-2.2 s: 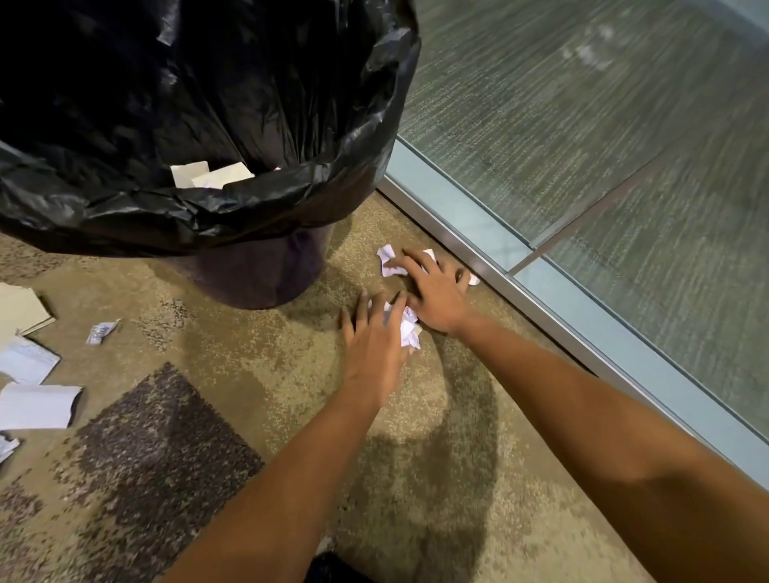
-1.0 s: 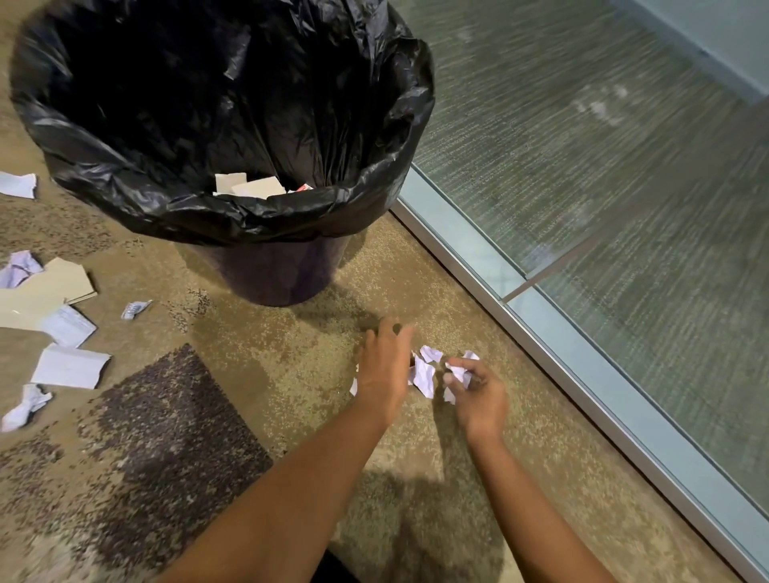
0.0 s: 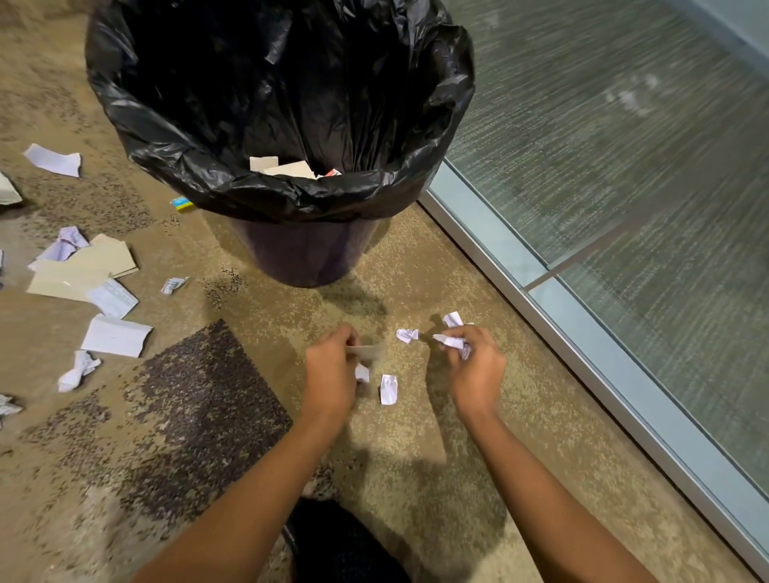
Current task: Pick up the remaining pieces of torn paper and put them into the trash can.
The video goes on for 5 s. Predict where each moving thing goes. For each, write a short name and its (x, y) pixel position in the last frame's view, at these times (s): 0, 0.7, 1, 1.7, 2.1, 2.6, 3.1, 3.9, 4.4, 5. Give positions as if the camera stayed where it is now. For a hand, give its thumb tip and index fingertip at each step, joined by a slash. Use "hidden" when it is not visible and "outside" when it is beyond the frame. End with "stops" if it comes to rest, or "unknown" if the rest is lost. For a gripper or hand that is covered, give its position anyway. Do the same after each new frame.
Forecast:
paper and cardboard scraps: (361, 357) (303, 352) (256, 229) hidden hidden hidden hidden hidden hidden hidden
bunch of crumpled white scraps: (454, 340) (403, 335) (451, 214) hidden hidden hidden hidden hidden hidden hidden
small rectangular paper scrap: (388, 389) (388, 389) (388, 389) (388, 389) (388, 389) (388, 389) (373, 395) hidden hidden hidden
small crumpled paper scrap: (362, 374) (326, 360) (331, 384) (331, 384) (331, 384) (331, 384) (333, 369) hidden hidden hidden
left hand: (355, 354)/(363, 352) (302, 352)/(306, 342) (266, 237)/(267, 220) (164, 75)/(202, 27) (214, 382)/(242, 374) (310, 408)/(325, 373) (315, 378)/(332, 369) (272, 114)/(273, 63) outside outside
right hand: (451, 346)/(447, 329) (413, 341)/(414, 333) (433, 231)/(432, 199) (368, 65)/(342, 18) (409, 344)/(377, 328) (397, 409)/(385, 373) (383, 402)/(371, 388) (338, 66)/(333, 48) (216, 287)/(192, 272) outside

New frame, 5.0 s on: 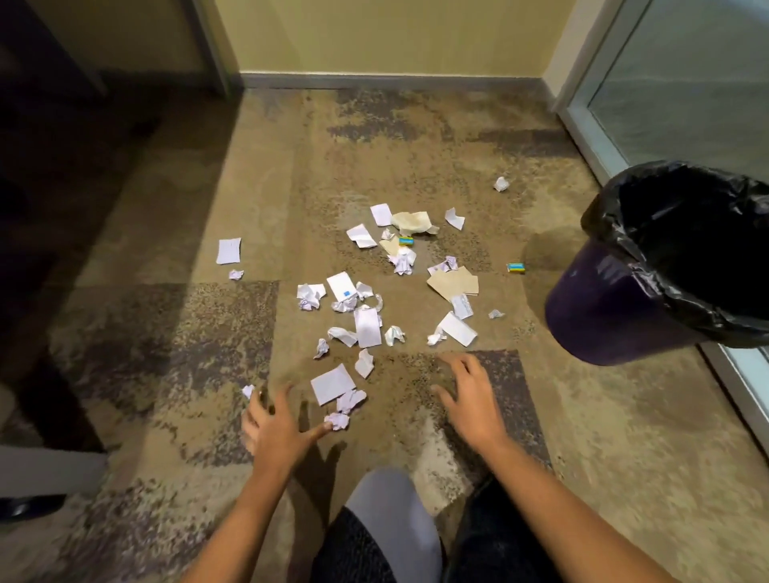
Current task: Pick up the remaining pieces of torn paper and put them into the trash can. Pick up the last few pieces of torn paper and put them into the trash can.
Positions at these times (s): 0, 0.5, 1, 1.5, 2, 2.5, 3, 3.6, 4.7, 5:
white paper sheet: (332, 385) (332, 385) (310, 358) (304, 372) (323, 354) (576, 231) (688, 274) hidden hidden hidden
bunch of torn white paper: (368, 326) (368, 326) (339, 320) (354, 349) (432, 336) (646, 259) (723, 261) hidden hidden hidden
crumpled white scrap: hidden hidden (353, 384) (353, 384) (353, 384) (353, 384) (353, 384) (353, 384) (355, 384) (346, 323)
left hand: (332, 423)/(290, 385) (358, 402)/(292, 359) (321, 371)/(295, 329) (302, 372)/(308, 360) (337, 352)/(333, 359) (609, 243)/(608, 230) (737, 196)/(690, 180) (418, 338)/(430, 332) (280, 421)/(284, 397) (307, 381)/(281, 379)
right hand: (432, 386)/(438, 354) (372, 374)/(381, 308) (338, 351)/(310, 296) (362, 352)/(350, 343) (430, 327)/(424, 320) (670, 244)/(682, 229) outside (560, 331)/(546, 315) (368, 398)/(348, 383) (350, 328)/(342, 312)

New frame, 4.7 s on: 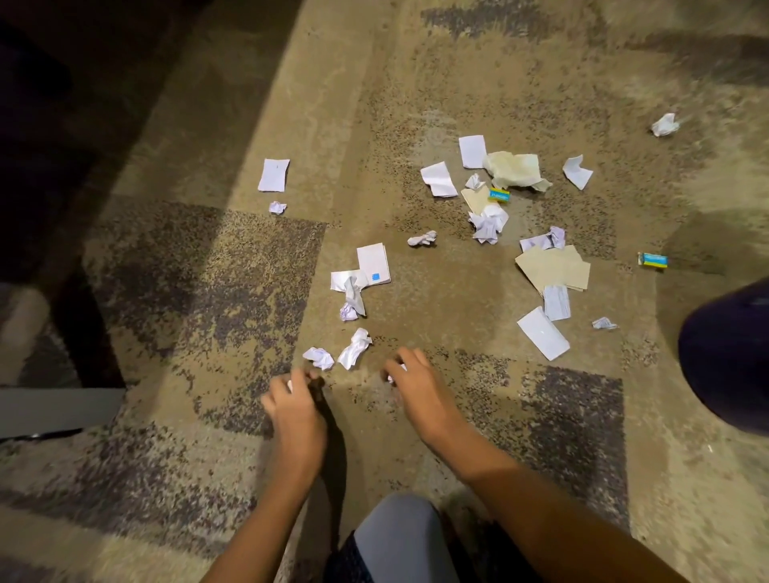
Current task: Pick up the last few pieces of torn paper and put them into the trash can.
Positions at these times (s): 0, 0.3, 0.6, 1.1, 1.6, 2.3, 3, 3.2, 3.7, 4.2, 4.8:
white paper with blue square: (374, 263) (374, 263) (374, 263) (374, 263) (374, 263) (376, 262) (392, 285) (395, 302) (432, 359) (635, 405) outside
crumpled white paper: (350, 290) (350, 290) (350, 290) (388, 295) (425, 301) hidden hidden hidden hidden hidden hidden
twisted white paper: (354, 349) (354, 349) (354, 349) (354, 349) (372, 332) hidden hidden hidden hidden hidden hidden
crumpled white scrap: (317, 357) (315, 354) (313, 367) (317, 362) (349, 346) hidden hidden hidden hidden hidden hidden
crumpled white scrap: (394, 374) (397, 298) hidden hidden hidden hidden hidden hidden hidden hidden hidden
white rectangular paper: (543, 333) (543, 333) (543, 333) (543, 333) (543, 333) (537, 317) (522, 323) (521, 326) (588, 381) outside outside
left hand: (299, 404)/(308, 375) (339, 360)/(310, 348) (337, 368)/(318, 361) (334, 365)/(323, 365) (365, 345)/(354, 327) (389, 266)/(372, 240) (396, 278)/(387, 278) (396, 291)/(393, 294) (426, 342)/(423, 337) (657, 377)/(622, 363) outside
right hand: (406, 396)/(385, 374) (401, 307)/(394, 284) (348, 274)/(370, 234) (369, 314)/(363, 299) (455, 313)/(440, 300) (508, 316)/(548, 294) (516, 325)/(545, 317) (522, 337)/(541, 326) (588, 379)/(606, 369) outside outside

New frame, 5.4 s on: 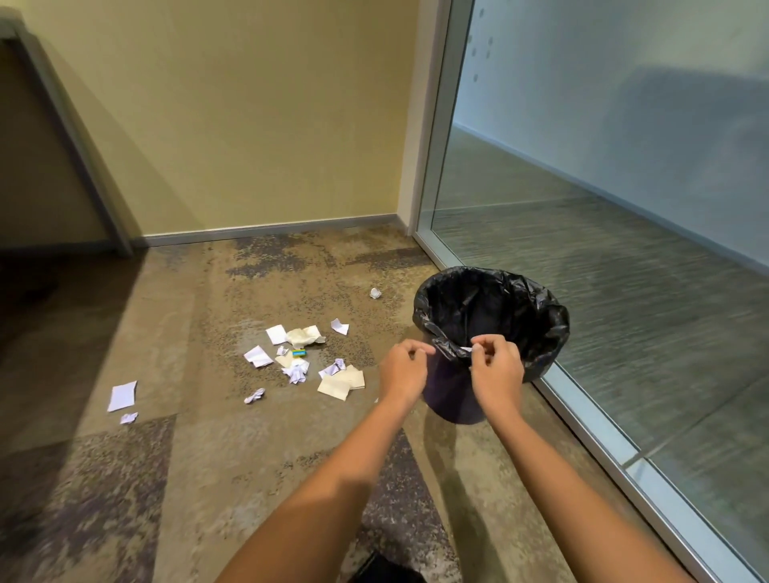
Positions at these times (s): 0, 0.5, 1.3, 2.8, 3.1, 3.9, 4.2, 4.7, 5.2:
beige cardboard pieces: (341, 382) (341, 382) (341, 382) (341, 382) (341, 382) (338, 386) (336, 401) (339, 399) (383, 318)
crumpled cream paper: (305, 337) (305, 337) (305, 337) (298, 334) (294, 346) (342, 366) (346, 382) (348, 388) (392, 322)
crumpled white paper wad: (296, 370) (296, 370) (296, 370) (296, 370) (301, 373) (298, 375) (298, 377) (288, 400) (335, 319)
creased white paper: (258, 357) (258, 357) (258, 357) (260, 353) (269, 355) (281, 377) (281, 386) hidden hidden
left hand: (415, 353)/(434, 354) (302, 404)/(322, 403) (273, 384)/(267, 377) (299, 360)/(267, 338) (309, 367)/(277, 340) (310, 395)/(306, 367) (296, 391)/(303, 373) (286, 404)/(286, 394) (345, 330)/(341, 316)
right hand: (480, 350)/(473, 345) (391, 382)/(385, 379) (332, 380)/(341, 355) (287, 348)/(299, 321) (294, 369)/(285, 342) (324, 396)/(326, 366) (333, 401)/(330, 380) (345, 394)/(336, 377) (387, 322)/(388, 311)

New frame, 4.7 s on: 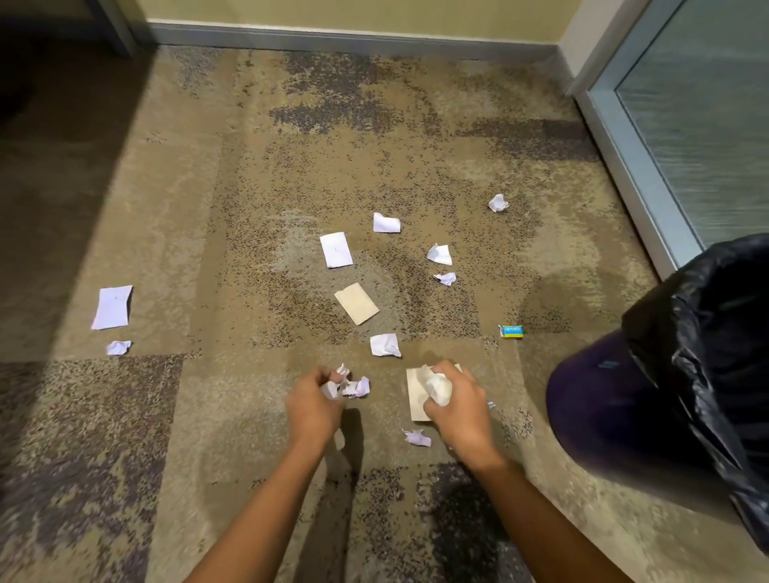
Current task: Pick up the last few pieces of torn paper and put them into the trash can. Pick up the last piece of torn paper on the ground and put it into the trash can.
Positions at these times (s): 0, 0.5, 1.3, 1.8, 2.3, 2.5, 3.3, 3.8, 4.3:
beige cardboard pieces: (419, 394) (563, 329) hidden hidden hidden hidden hidden hidden hidden
crumpled cream paper: (437, 386) (627, 397) outside hidden hidden hidden hidden hidden hidden
crumpled white paper wad: (342, 385) (475, 335) hidden hidden hidden hidden hidden hidden hidden
wrinkled white scrap: (384, 345) (384, 345) (384, 345) (384, 345) (384, 345) (384, 345) (384, 345) (389, 355) (513, 330)
small crumpled white strip: hidden hidden (356, 387) (356, 387) (356, 387) (356, 387) (336, 309) (357, 303) hidden
crumpled white scrap: (417, 438) (417, 438) (417, 438) (417, 438) (417, 438) (417, 438) (410, 363) (422, 362) hidden
left hand: (339, 396)/(340, 378) (485, 353)/(488, 327) outside (444, 495)/(478, 489) (359, 425)/(361, 403) (366, 409)/(361, 378) (353, 311)/(353, 309) (357, 312)/(355, 287) (389, 316)/(365, 284)
right hand: (434, 405)/(425, 370) (607, 387)/(626, 368) outside (645, 576)/(639, 546) (440, 457)/(476, 402) (413, 455)/(444, 391) (410, 359)/(400, 336) (405, 368)/(384, 347) (504, 324)/(520, 327)

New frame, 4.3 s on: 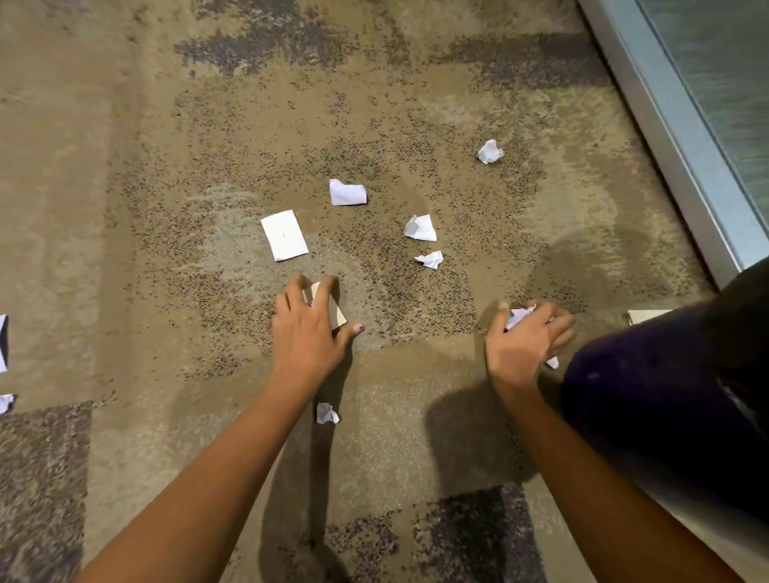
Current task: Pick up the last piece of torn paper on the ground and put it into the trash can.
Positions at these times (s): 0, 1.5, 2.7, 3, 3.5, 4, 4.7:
blue and yellow wrapper: (525, 319) hidden hidden hidden outside hidden hidden
beige card piece: (329, 308) (337, 417) outside hidden hidden hidden hidden
wrinkled white scrap: (518, 317) (465, 323) outside outside hidden hidden hidden
left hand: (361, 319)/(326, 279) (318, 439)/(321, 417) outside unknown
right hand: (507, 313)/(527, 313) (415, 314)/(443, 293) unknown

